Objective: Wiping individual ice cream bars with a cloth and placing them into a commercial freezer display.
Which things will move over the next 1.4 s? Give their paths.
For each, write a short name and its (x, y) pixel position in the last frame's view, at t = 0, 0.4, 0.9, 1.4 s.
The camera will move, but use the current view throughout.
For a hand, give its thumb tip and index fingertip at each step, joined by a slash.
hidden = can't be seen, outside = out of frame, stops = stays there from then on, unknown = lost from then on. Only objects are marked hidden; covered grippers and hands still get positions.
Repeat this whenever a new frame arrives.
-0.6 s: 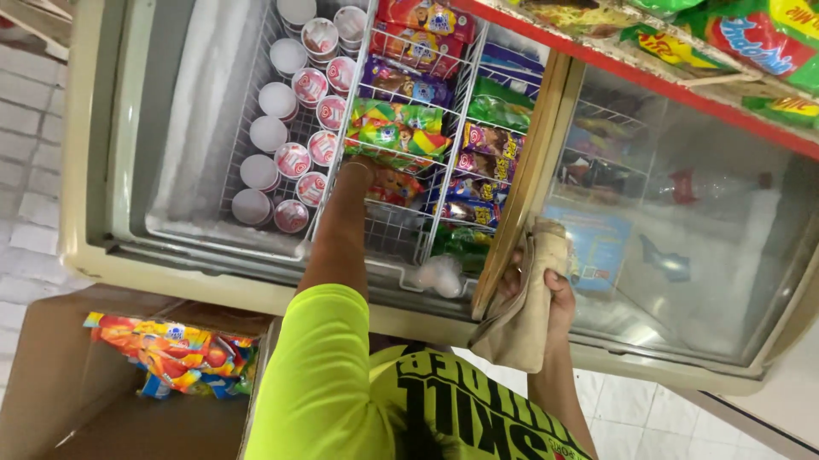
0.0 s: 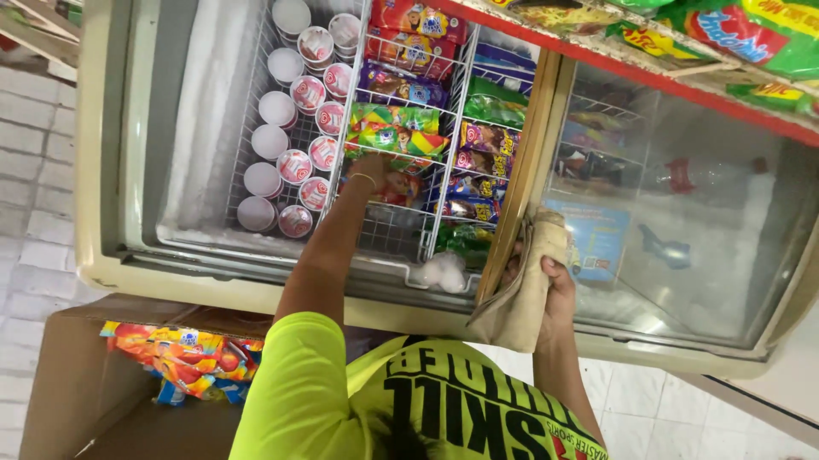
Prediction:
beige cloth: (525, 284) (498, 279) (376, 269) (432, 270)
orange-wrapped ice cream bar: (397, 187) (390, 168) (370, 228) (341, 232)
left hand: (387, 180)/(380, 170) (375, 160)/(378, 156) (336, 221)/(320, 209) (285, 217)/(268, 208)
right hand: (549, 261)/(520, 247) (513, 264)/(501, 227) (364, 259)/(367, 217) (425, 246)/(425, 203)

